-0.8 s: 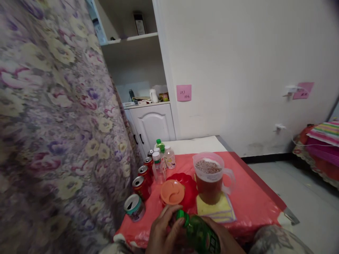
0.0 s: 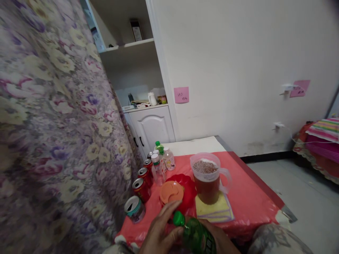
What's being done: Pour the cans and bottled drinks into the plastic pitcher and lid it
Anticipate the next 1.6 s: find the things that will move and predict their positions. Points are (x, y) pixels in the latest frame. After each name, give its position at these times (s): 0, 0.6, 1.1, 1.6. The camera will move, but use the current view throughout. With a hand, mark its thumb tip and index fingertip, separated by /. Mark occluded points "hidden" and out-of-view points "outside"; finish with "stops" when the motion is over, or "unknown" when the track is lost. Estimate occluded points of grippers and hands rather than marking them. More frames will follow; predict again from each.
left hand: (178, 225)/(178, 205) (179, 221)/(180, 207) (179, 220)/(180, 209) (182, 219)/(182, 218)
right hand: outside/(186, 224) outside/(187, 223) outside/(185, 228) (192, 243)/(184, 233)

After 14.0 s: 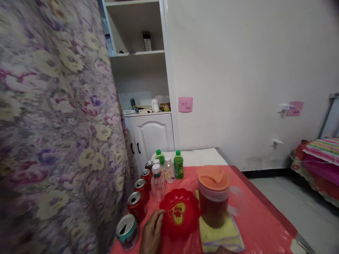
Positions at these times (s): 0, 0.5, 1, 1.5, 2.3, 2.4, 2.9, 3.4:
left hand: (163, 213)/(166, 214) (166, 218)/(167, 225) (173, 218)/(176, 227) (172, 217)/(174, 227) (173, 219)/(176, 228) (173, 219)/(176, 228) (175, 220)/(178, 229) (176, 218)/(179, 226)

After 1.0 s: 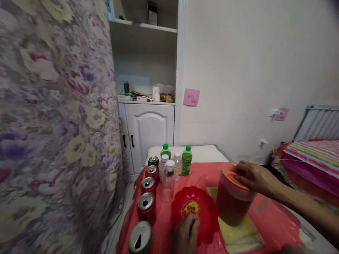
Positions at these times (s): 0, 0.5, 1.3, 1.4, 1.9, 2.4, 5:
left hand: (196, 220)/(198, 229) (196, 219)/(199, 229) (198, 221)/(201, 231) (198, 221)/(201, 231) (199, 221)/(202, 231) (200, 219)/(202, 228) (190, 234)/(184, 245)
right hand: (236, 175)/(233, 173) (235, 171)/(235, 172) (233, 173)/(236, 175) (234, 173)/(236, 176) (234, 173)/(235, 175) (264, 177)/(259, 172) (264, 223)/(256, 218)

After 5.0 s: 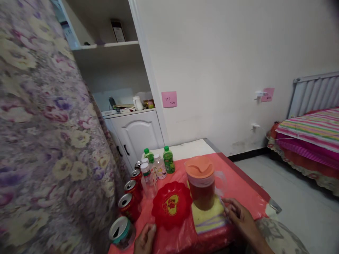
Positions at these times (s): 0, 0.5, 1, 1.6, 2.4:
right hand: (224, 207)/(222, 203) (229, 210)/(224, 206) (227, 211)/(222, 207) (222, 212)/(218, 212) (223, 211)/(219, 210)

